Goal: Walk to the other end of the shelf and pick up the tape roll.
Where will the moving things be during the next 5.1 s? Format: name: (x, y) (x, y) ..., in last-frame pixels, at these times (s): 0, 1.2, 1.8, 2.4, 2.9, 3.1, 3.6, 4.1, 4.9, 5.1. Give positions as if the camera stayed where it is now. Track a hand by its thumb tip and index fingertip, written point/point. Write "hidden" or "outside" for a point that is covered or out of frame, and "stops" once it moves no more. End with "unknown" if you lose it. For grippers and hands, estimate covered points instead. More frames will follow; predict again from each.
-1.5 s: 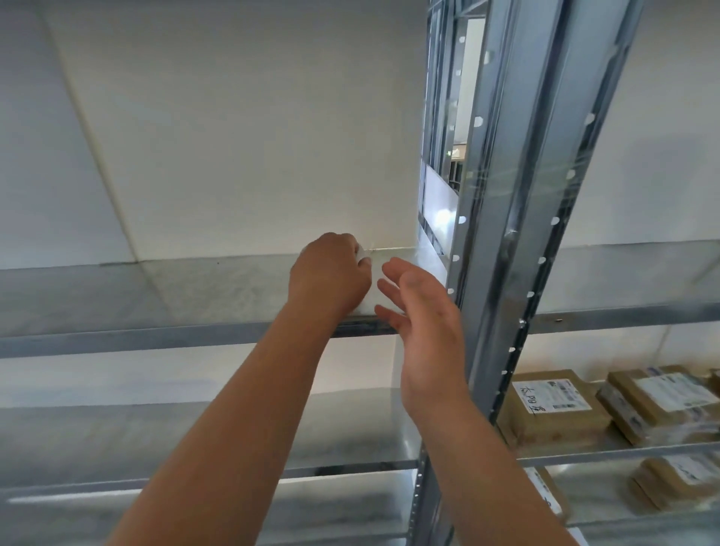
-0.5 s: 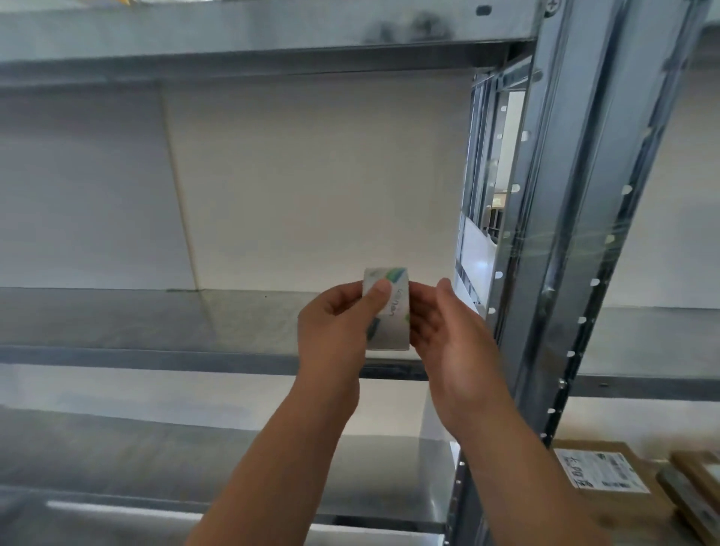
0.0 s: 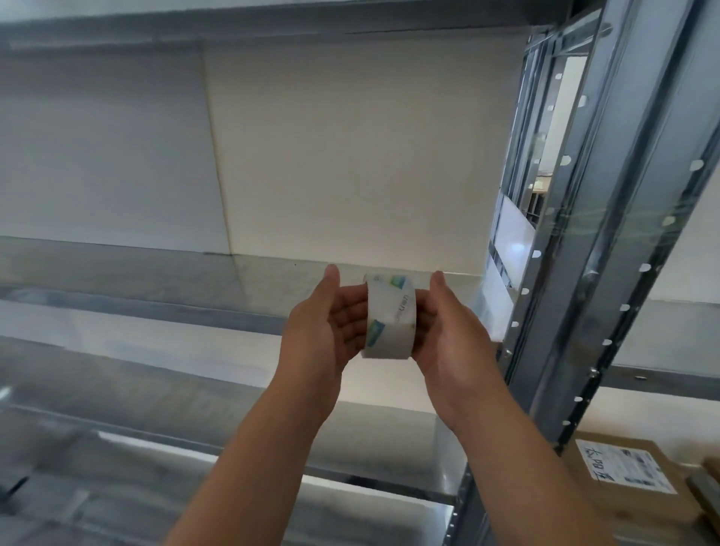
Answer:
clear tape roll with printed core: (389, 316) outside hidden outside outside outside outside outside outside outside
left hand: (332, 269)/(370, 293) outside unknown
right hand: (437, 277)/(393, 288) outside unknown

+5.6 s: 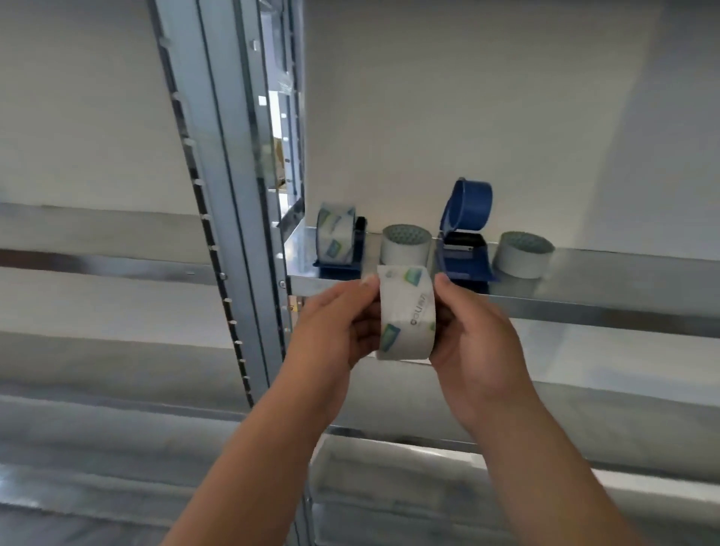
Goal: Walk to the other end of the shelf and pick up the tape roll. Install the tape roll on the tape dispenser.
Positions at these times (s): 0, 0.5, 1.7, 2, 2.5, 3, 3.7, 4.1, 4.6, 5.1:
clear tape roll with printed core: (406, 312) (473, 309) (552, 231) (548, 224) (532, 212) (521, 194) (512, 204) (514, 205) (500, 209) (518, 226)
blue tape dispenser: (465, 236) (465, 236) (465, 236) (470, 238) (487, 230) (496, 167) (497, 159) (504, 154) (492, 159) (497, 192)
left hand: (367, 282)/(387, 293) (449, 278)/(476, 287) (462, 167)/(456, 186) (473, 175)/(465, 187) (490, 175)/(498, 184) (497, 180)/(517, 183) (546, 198)/(543, 197) (550, 204)/(537, 218) (529, 206)/(514, 214) (531, 259)/(527, 241)
right hand: (440, 281)/(408, 275) (497, 296)/(482, 288) (577, 219)/(564, 218) (575, 213)/(561, 210) (558, 199)/(540, 196) (537, 205)/(524, 185) (509, 251)/(521, 212) (538, 189)/(537, 180) (526, 167)/(511, 176) (556, 133)/(546, 138)

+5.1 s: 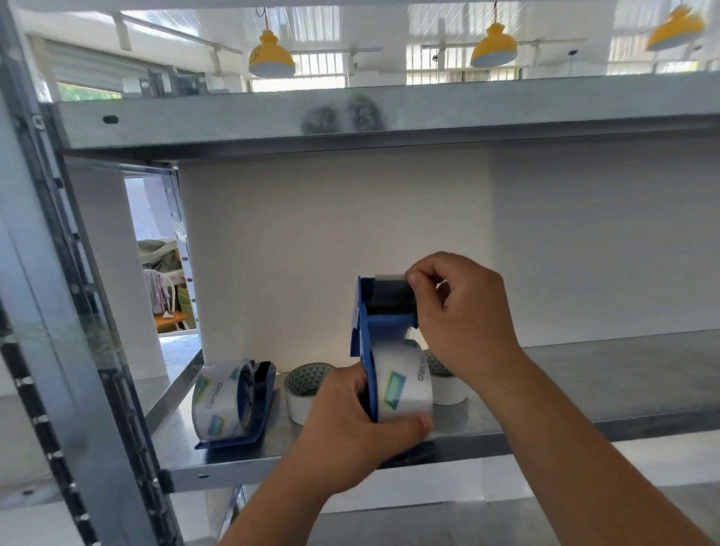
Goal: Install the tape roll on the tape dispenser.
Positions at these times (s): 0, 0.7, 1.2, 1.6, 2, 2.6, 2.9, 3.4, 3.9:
clear tape roll with printed core: (402, 379) (420, 366) (388, 336) (365, 322) (365, 344) (385, 365) (389, 364) (386, 377) (388, 380)
blue tape dispenser: (382, 332) (405, 329) (382, 306) (376, 357) (379, 384) (387, 385) (390, 384) (389, 396) (393, 403)
left hand: (424, 417)/(416, 393) (427, 411)/(431, 374) (401, 370)/(408, 327) (367, 317)/(379, 301) (361, 319)/(378, 319) (382, 346)/(396, 347) (385, 341)/(398, 347) (384, 364)/(394, 361) (370, 373)/(379, 365)
right hand: (416, 276)/(406, 283) (430, 250)/(426, 259) (418, 305)/(399, 288) (410, 344)/(391, 338) (405, 390)/(395, 379) (399, 390)/(389, 375) (406, 393)/(392, 380) (423, 416)/(420, 409) (425, 406)/(418, 408)

